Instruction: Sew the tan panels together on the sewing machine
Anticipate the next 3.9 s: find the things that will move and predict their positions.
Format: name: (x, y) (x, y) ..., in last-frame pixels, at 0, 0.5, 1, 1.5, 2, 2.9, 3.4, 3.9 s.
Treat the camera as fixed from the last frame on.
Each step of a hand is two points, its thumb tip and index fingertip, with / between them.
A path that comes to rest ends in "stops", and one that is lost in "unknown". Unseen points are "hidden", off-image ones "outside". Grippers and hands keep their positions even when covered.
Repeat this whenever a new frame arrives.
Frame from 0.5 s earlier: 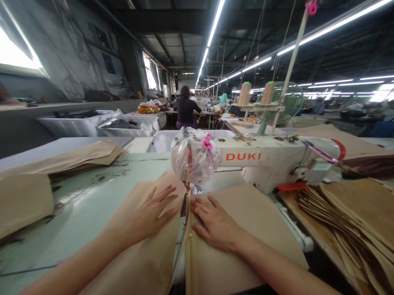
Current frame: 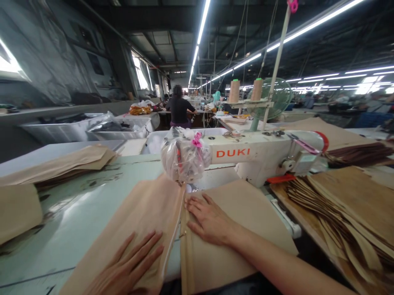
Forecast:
tan panel with zipper: (234, 229) (239, 219) (234, 217) (232, 219) (232, 221) (228, 223) (231, 222) (237, 219)
plain tan panel: (132, 238) (152, 218) (143, 219) (139, 232) (137, 235) (136, 236) (136, 236) hidden
left hand: (144, 275)/(161, 250) (164, 248)/(175, 224) (177, 226)/(179, 200) (175, 229)/(179, 201) (174, 253)/(177, 217) unknown
right hand: (187, 224)/(183, 206) (190, 225)/(180, 207) (185, 225)/(180, 205) (187, 224)/(180, 206) (186, 225)/(181, 209) (190, 223)/(182, 206) (188, 221)/(181, 207) (193, 202)/(190, 197)

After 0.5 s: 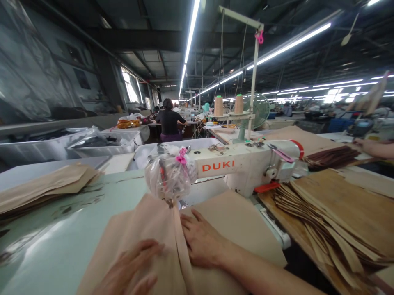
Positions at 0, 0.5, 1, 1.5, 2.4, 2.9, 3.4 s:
tan panel with zipper: (229, 235) (224, 234) (222, 236) (222, 239) (218, 242) (221, 240) (227, 236)
plain tan panel: (135, 246) (125, 248) (119, 265) (115, 269) (115, 270) (115, 271) hidden
left hand: (148, 281)/(161, 249) (164, 252)/(167, 221) (162, 256)/(167, 222) (160, 286)/(163, 242) unknown
right hand: (177, 249)/(167, 229) (172, 250)/(168, 227) (175, 248)/(168, 227) (174, 250)/(169, 231) (178, 246)/(170, 227) (176, 245)/(169, 228) (181, 222)/(179, 216)

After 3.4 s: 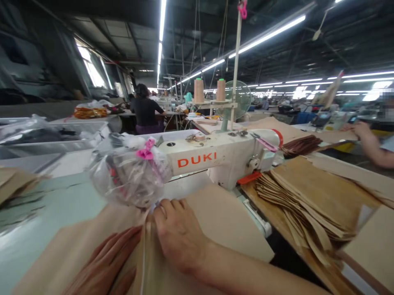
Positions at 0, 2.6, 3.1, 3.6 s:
tan panel with zipper: (209, 238) (194, 243) (198, 238) (197, 238)
right hand: (152, 231)/(150, 224) outside outside outside

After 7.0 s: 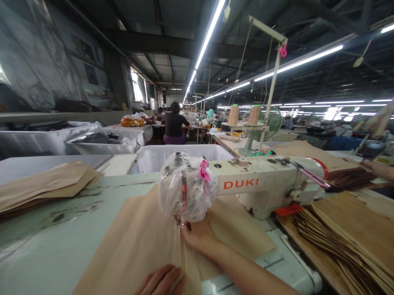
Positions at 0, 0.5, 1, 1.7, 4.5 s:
tan panel with zipper: (225, 238) (226, 233) (223, 218) (221, 212) (231, 240)
plain tan panel: hidden hidden (140, 228) (139, 224) (197, 275)
right hand: (184, 224)/(180, 218) (192, 223)/(185, 214) (193, 223)/(183, 213) (194, 223)/(182, 215) (322, 149)/(326, 154)

